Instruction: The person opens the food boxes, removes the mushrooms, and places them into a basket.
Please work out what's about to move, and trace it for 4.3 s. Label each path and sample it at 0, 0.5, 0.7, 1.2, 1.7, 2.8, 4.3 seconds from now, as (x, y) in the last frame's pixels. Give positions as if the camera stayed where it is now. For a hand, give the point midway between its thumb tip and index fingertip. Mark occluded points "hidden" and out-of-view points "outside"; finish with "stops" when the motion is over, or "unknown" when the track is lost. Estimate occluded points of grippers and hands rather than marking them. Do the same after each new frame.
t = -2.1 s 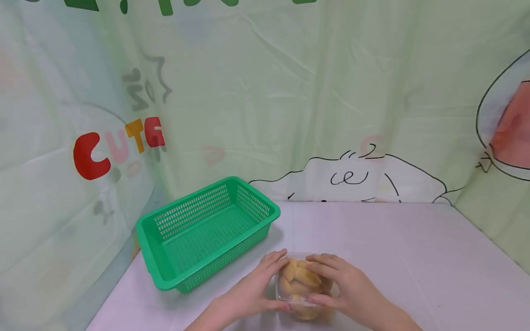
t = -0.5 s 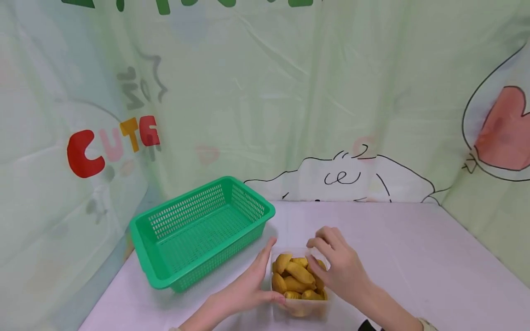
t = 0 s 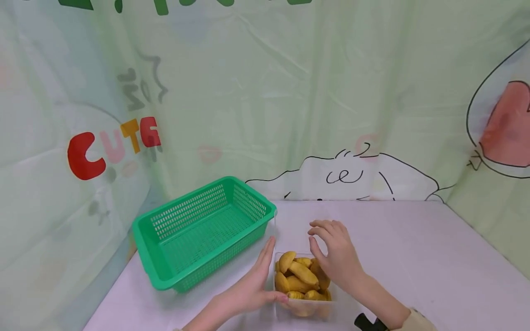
slender yellow mushroom: (299, 269) (299, 269) (299, 269) (299, 269) (299, 269) (305, 275) (271, 234)
right hand: (322, 235) (322, 246) (323, 251) (334, 281) (337, 285) stops

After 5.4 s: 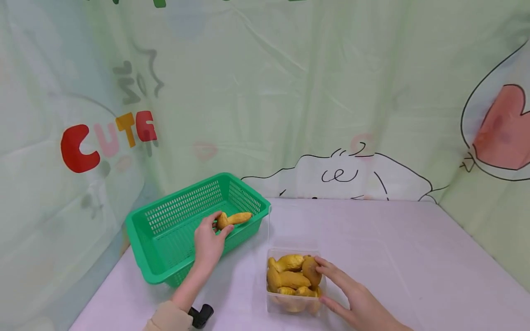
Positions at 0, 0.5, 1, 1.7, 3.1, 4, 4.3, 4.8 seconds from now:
left hand: (240, 218) (239, 219) (239, 219) (243, 219) (309, 271) (294, 280) stops

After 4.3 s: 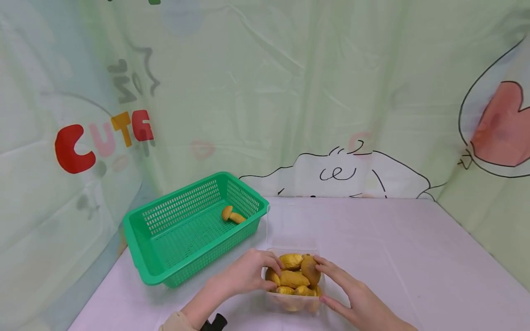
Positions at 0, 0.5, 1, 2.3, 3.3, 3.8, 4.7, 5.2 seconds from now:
thick yellow mushroom: (288, 279) (289, 280) (288, 277) (285, 276) (283, 258) (255, 230) (231, 214) (228, 215)
left hand: (291, 282) (291, 282) (289, 275) (289, 267) (284, 260) (259, 236) (237, 220) (235, 220)

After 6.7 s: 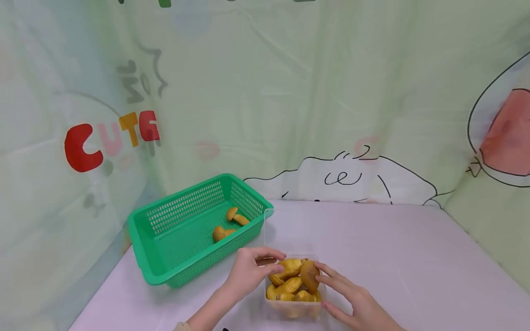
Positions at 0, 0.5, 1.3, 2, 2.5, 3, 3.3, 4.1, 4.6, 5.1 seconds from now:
curved yellow mushroom: (287, 268) (287, 268) (290, 269) (288, 270) (281, 266) (273, 256) (262, 242) (223, 214) (218, 217) (194, 248)
left hand: (296, 262) (307, 266) (308, 266) (309, 271) (302, 258) (288, 244) (274, 230) (228, 206) (225, 209) (226, 210)

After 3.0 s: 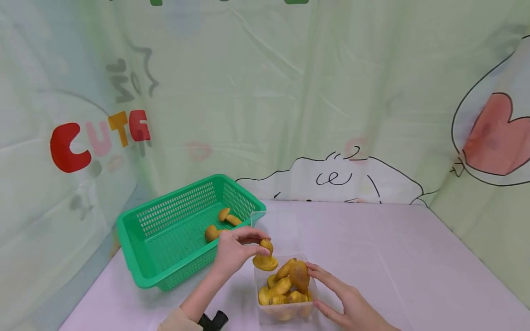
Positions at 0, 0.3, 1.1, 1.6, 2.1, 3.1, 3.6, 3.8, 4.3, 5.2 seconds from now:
curved yellow mushroom: (266, 256) (255, 242) (216, 214) (211, 217) (186, 249) stops
left hand: (281, 243) (266, 230) (221, 206) (217, 209) (218, 211) (268, 229) (303, 267) (307, 274) (308, 268) (315, 273)

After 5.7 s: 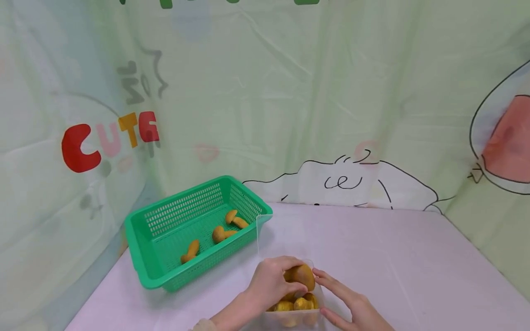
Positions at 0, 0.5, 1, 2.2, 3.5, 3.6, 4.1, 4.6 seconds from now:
yellow mushroom with broad brown cap: (302, 277) (301, 276) (293, 260) (223, 219) (244, 225) stops
left hand: (319, 276) (316, 275) (302, 257) (235, 216) (296, 268) (299, 276) (303, 278) (307, 286)

